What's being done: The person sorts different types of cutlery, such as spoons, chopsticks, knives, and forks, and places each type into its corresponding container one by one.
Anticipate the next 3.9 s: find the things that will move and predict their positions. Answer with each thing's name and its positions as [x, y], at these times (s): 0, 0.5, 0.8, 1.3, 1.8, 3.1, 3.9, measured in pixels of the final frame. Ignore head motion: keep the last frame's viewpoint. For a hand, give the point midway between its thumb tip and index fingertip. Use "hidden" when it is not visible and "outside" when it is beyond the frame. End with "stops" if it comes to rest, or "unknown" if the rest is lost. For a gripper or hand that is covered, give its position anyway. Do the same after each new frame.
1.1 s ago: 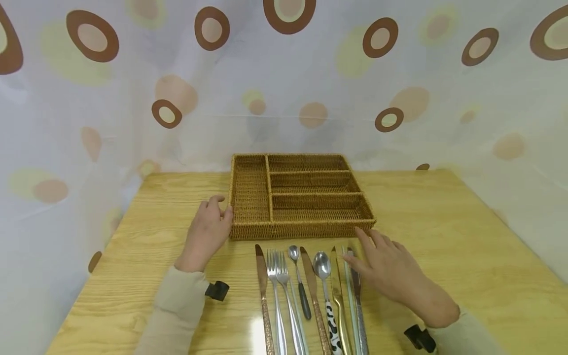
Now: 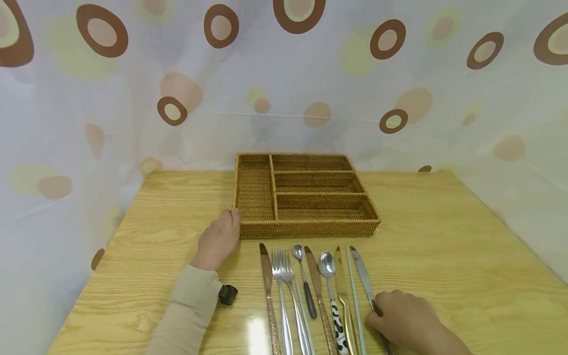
silver table knife: [373, 302] [385, 300] [390, 297] [384, 281] [353, 244] [325, 214] [322, 219]
right hand: [382, 314] [395, 313] [398, 311] [395, 293] [373, 247] [330, 212] [330, 210]

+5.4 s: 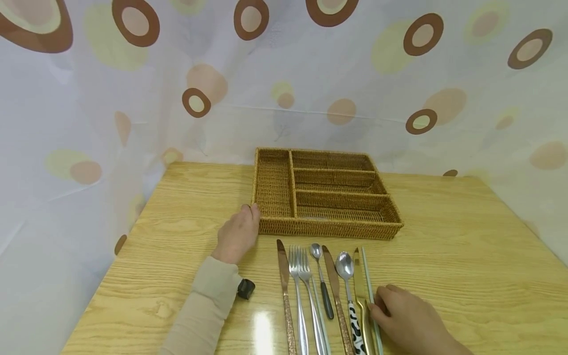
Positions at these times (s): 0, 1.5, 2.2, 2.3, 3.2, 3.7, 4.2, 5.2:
pale blue chopstick: [371, 297] [378, 275] [332, 225] [325, 221] [289, 182] [282, 173] [275, 185] [271, 188]
right hand: [378, 305] [381, 272] [332, 231] [324, 228] [292, 189] [283, 178] [278, 192] [273, 202]

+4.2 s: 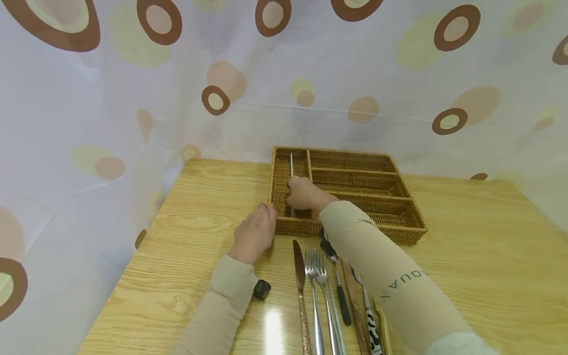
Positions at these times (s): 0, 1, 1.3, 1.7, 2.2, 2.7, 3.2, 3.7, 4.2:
gold table knife: [381, 314] [381, 314] [381, 314] [381, 314] [381, 314] [380, 309] [397, 312] [406, 315] [411, 307]
right hand: [294, 192] [290, 202] [305, 217] [342, 251] [377, 289] [389, 315] [405, 324] [415, 323] [411, 313]

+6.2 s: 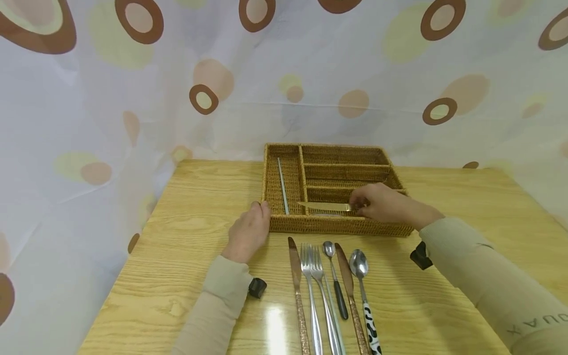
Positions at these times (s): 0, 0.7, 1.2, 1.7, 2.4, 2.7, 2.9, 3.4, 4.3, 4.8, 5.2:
spoon with cow-print handle: [366, 303] [366, 303] [366, 303] [366, 303] [367, 304] [368, 303] [369, 302] [385, 297] [392, 259] [387, 223] [376, 204]
right hand: [357, 211] [365, 212] [364, 210] [376, 211] [370, 308] [373, 308] [373, 306] [385, 300] [393, 259] [388, 226] [379, 206]

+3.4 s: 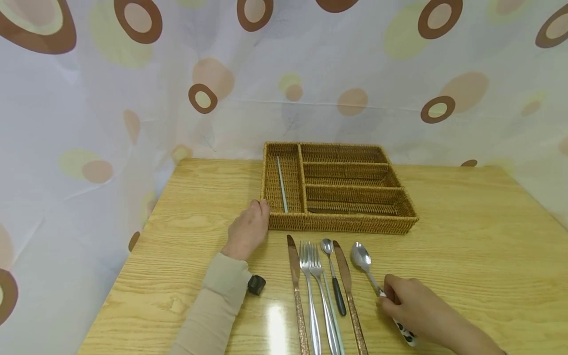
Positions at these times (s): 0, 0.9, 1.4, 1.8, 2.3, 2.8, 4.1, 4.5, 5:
spoon with cow-print handle: [382, 294] [389, 256] [385, 221] [374, 202] [362, 183] [353, 172] [352, 183] [357, 185] [357, 185]
right hand: [383, 297] [391, 257] [386, 224] [377, 204] [365, 187] [356, 174] [352, 181] [362, 183] [365, 242]

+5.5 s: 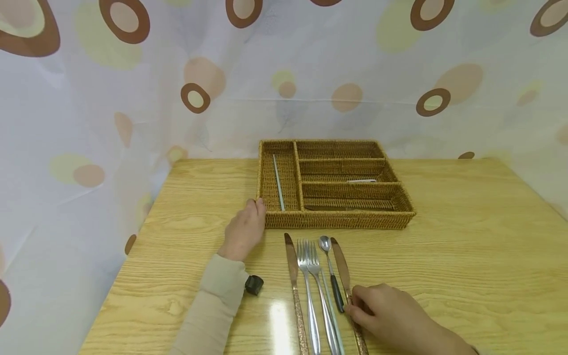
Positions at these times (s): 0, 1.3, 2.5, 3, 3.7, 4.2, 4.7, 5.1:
copper table knife: [349, 296] [357, 298] [370, 272] [366, 221] [360, 206] [356, 202] [352, 208] [351, 209]
right hand: [355, 304] [368, 314] [379, 289] [389, 241] [375, 210] [368, 204] [361, 203] [361, 204]

